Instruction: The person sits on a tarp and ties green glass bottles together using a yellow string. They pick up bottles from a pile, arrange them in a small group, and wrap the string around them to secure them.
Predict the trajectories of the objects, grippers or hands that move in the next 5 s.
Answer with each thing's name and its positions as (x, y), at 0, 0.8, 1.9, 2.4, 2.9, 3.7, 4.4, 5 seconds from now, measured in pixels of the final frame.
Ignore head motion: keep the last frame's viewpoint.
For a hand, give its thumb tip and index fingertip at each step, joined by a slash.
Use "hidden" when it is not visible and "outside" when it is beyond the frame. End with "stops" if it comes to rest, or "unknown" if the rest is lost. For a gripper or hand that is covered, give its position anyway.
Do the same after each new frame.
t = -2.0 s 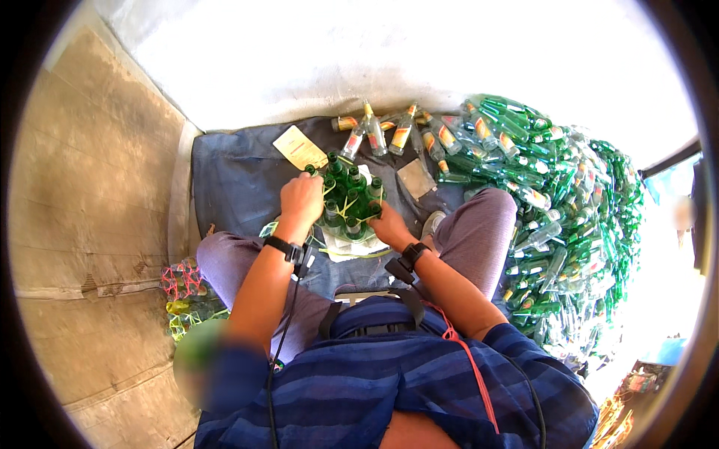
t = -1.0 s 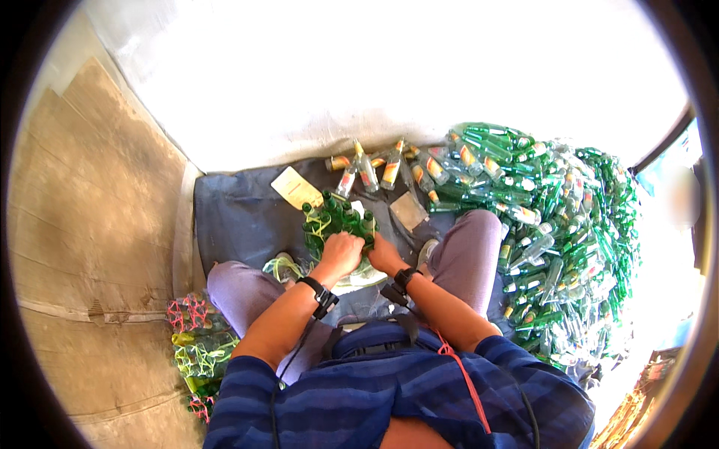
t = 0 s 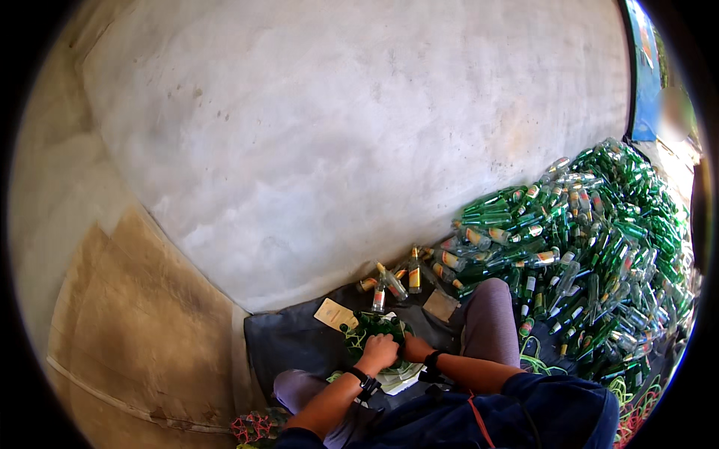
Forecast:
yellow string: (399, 349) (401, 347) (386, 346) stops
left hand: (393, 353)/(391, 352) (388, 349)/(390, 347) (371, 337)/(370, 336) (373, 330)/(373, 328) (376, 328)/(377, 328) (377, 333)/(380, 333) (371, 337)/(379, 333) (375, 352)/(372, 333)
right hand: (397, 349)/(405, 340) (407, 352)/(412, 352) (398, 356)/(400, 362) (397, 354)/(399, 359) (398, 354)/(395, 353) (402, 356)/(395, 357) (401, 357)/(400, 355) (401, 337)/(400, 344)

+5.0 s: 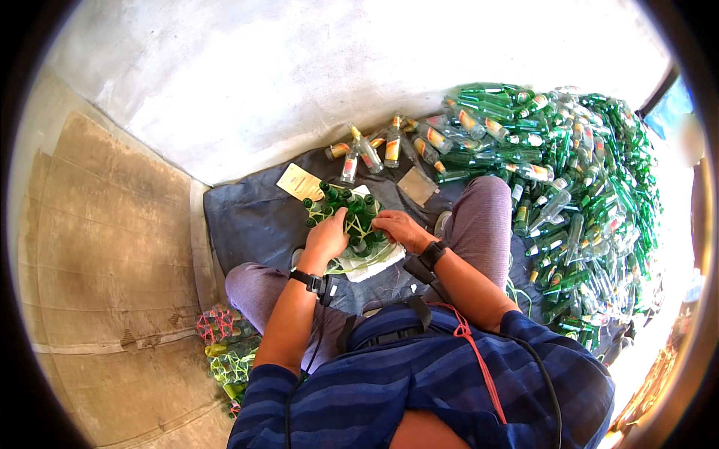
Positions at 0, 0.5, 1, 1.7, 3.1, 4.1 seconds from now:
left hand: (344, 235)/(343, 211) (366, 240)/(344, 207) (365, 241)/(345, 210) (369, 233)/(346, 211) (370, 232)/(349, 214) (317, 210)/(306, 206)
right hand: (377, 222)/(374, 230) (372, 217)/(376, 229) (374, 211)/(381, 220) (372, 195)/(374, 203) (380, 208)/(382, 211) (385, 213)/(379, 216)

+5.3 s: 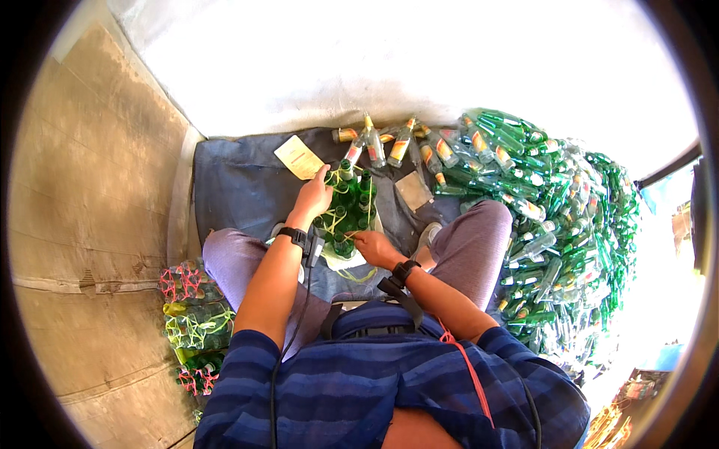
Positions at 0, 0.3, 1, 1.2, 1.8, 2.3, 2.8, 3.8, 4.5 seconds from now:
yellow string: (342, 233) (345, 240) (351, 238) (355, 237) (356, 232) (357, 234) (357, 233) (348, 232) (347, 227)
left hand: (330, 189)/(326, 167) (342, 212)/(338, 210) (347, 239)/(349, 236) (348, 239)/(349, 238) (349, 237)/(353, 235) (348, 237)/(351, 237) (346, 232)/(345, 230) (333, 224)/(329, 218) (333, 204)/(332, 204)
right hand: (357, 239)/(349, 237) (356, 242)/(351, 243) (359, 250)/(357, 251) (360, 250)/(357, 253) (357, 246)/(358, 244) (351, 242)/(355, 238) (363, 243)/(359, 240) (361, 243)/(361, 253) (362, 244)/(360, 251)

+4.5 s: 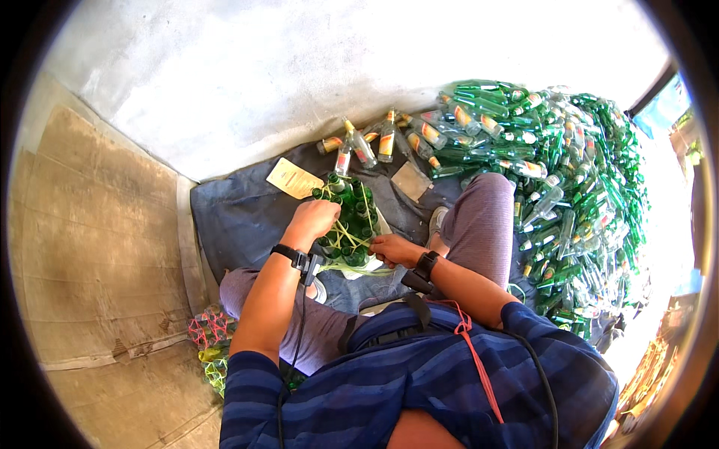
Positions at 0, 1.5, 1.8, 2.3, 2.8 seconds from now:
left hand: (332, 218)/(331, 219) (333, 219)/(338, 218) (330, 220)/(335, 218) (351, 249)/(349, 241) (356, 246)/(356, 241)
right hand: (371, 249)/(371, 257) (373, 256)/(371, 262) (378, 256)/(377, 260) (367, 242)/(366, 243) (360, 239)/(360, 250)

